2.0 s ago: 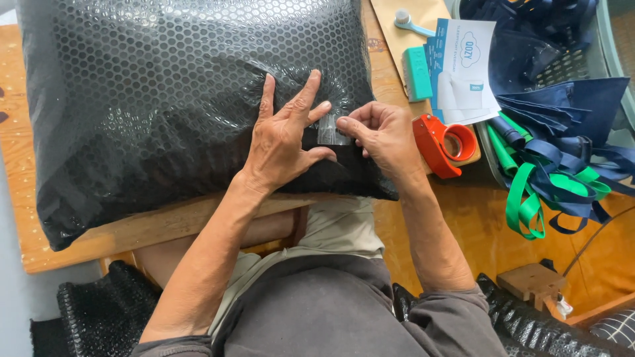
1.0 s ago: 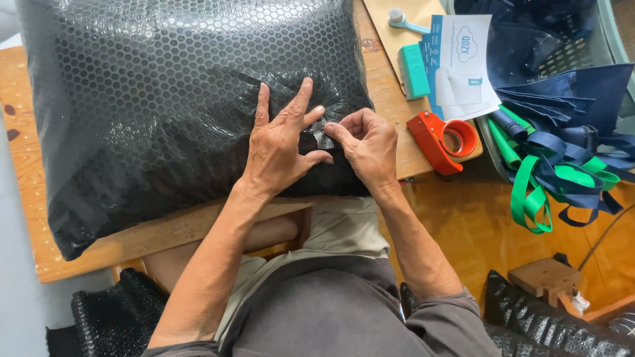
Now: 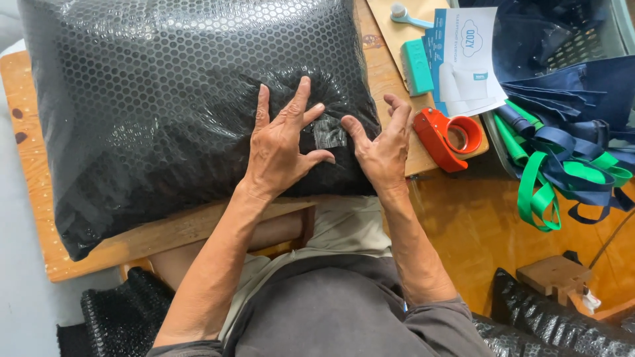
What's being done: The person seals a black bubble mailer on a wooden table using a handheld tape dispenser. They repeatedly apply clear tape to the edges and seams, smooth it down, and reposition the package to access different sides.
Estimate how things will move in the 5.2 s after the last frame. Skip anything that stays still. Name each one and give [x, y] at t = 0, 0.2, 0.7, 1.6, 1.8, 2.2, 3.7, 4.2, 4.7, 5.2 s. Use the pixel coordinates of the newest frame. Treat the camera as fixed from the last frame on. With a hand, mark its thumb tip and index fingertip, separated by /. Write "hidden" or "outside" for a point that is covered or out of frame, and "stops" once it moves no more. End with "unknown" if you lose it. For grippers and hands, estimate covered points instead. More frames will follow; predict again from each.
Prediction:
left hand: [337, 158]/[309, 85] [330, 156]/[307, 82] [329, 159]/[301, 80] [330, 139]/[311, 85] [328, 138]/[311, 85] [325, 131]/[301, 77] [317, 123]/[298, 76] [301, 129]/[302, 79] [310, 141]/[302, 79] [311, 138]/[297, 76]
right hand: [344, 117]/[386, 96] [317, 117]/[362, 87] [306, 134]/[359, 90] [355, 130]/[385, 107] [319, 125]/[372, 92] [336, 120]/[363, 101] [329, 121]/[362, 102] [334, 131]/[362, 102] [362, 140]/[375, 104] [354, 142]/[370, 112]

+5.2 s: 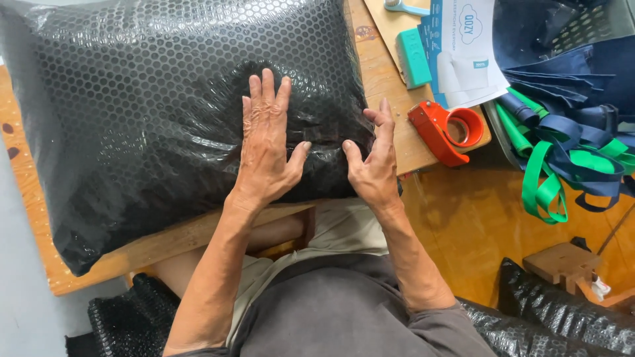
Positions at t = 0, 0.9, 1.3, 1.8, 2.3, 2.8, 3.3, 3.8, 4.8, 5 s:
black bubble mailer package: [192, 103] [193, 109] [194, 111] [191, 111] [187, 110] [189, 107] [191, 108] [188, 109] [194, 113] [201, 119]
left hand: [305, 143]/[286, 82] [288, 127]/[280, 82] [296, 124]/[299, 90] [300, 134]/[294, 89] [298, 129]/[295, 89] [327, 119]/[294, 90] [296, 121]/[295, 88] [300, 139]/[296, 89] [300, 156]/[300, 104] [295, 163]/[261, 111]
right hand: [349, 145]/[364, 113] [300, 179]/[326, 130] [282, 187]/[297, 134] [323, 146]/[337, 127] [330, 120]/[346, 95] [329, 138]/[363, 107] [308, 164]/[299, 144] [314, 171]/[305, 154] [327, 175]/[363, 132] [328, 175]/[367, 132]

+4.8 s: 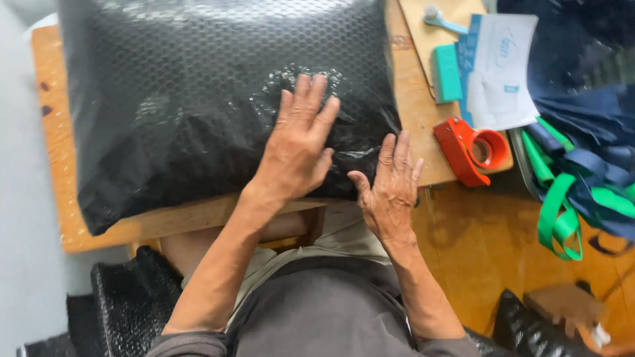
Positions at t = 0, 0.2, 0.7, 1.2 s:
left hand: [326, 152]/[336, 100] [320, 158]/[298, 102] [134, 143]/[71, 118] [58, 147]/[90, 122]
right hand: [349, 174]/[390, 137] [350, 174]/[395, 138] [354, 169]/[398, 129] [390, 122]/[390, 122]

